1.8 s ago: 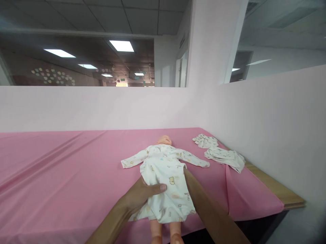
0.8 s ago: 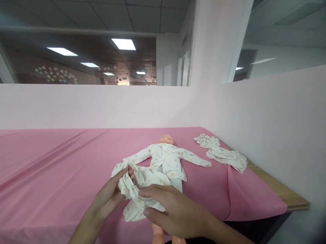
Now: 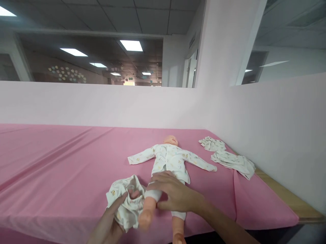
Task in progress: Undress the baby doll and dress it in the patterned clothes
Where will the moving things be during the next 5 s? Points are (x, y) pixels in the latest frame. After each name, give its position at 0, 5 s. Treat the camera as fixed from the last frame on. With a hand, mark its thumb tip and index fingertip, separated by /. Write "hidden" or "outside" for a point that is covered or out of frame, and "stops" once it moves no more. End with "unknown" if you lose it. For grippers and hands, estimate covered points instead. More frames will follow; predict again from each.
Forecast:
patterned white baby pants: (126, 200) (151, 204)
left hand: (131, 192)/(133, 184) (140, 183)/(137, 177)
right hand: (157, 205)/(147, 194) (170, 226)/(169, 220)

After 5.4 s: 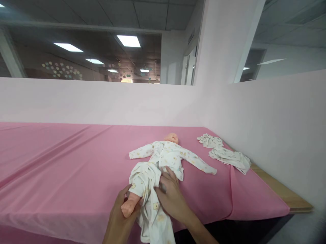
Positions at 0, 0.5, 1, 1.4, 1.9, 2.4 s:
patterned white baby pants: (150, 198) (160, 195) (163, 193) (159, 190) (161, 181) (163, 188)
left hand: (134, 202)/(131, 187) (136, 199)/(134, 192) (159, 164)/(159, 160) (153, 157)/(155, 158) (153, 156)/(161, 155) (159, 159)/(167, 161)
right hand: (157, 186)/(153, 184) (162, 167)/(161, 168) (154, 145)/(156, 153) (171, 200)/(175, 197) (186, 180)/(186, 183) (163, 159)/(161, 164)

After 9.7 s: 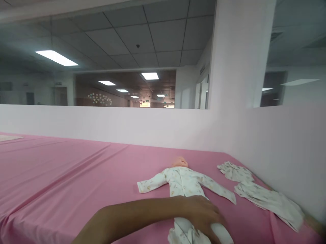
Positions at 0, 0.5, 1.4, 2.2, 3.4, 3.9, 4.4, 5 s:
baby doll: (187, 193) (190, 195) (189, 194) (191, 195) (195, 197) (196, 197) (197, 196) (191, 195)
left hand: (217, 242)/(226, 232) outside/(221, 226) outside/(223, 231) (227, 243)/(237, 243) outside outside outside outside

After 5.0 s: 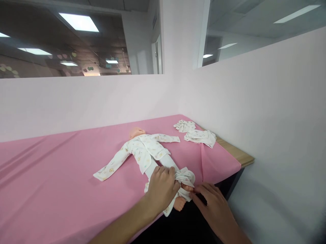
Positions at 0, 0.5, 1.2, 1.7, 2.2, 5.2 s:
patterned white baby pants: (176, 185) (174, 184) (167, 182) (167, 178) (164, 177) (152, 189)
left hand: (173, 179)/(173, 179) (174, 184)/(177, 178) (157, 163)/(160, 165) (149, 167)/(151, 167) (143, 163)/(142, 154) unknown
right hand: (191, 192)/(192, 195) (184, 186)/(187, 187) (174, 159)/(170, 159) (170, 147)/(176, 153) (163, 150)/(159, 148) (162, 165)/(161, 165)

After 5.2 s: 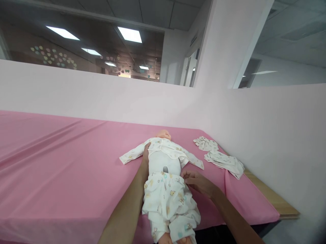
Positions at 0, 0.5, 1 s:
right hand: (184, 181)/(182, 180) (186, 178)/(184, 180) (179, 176)/(176, 172)

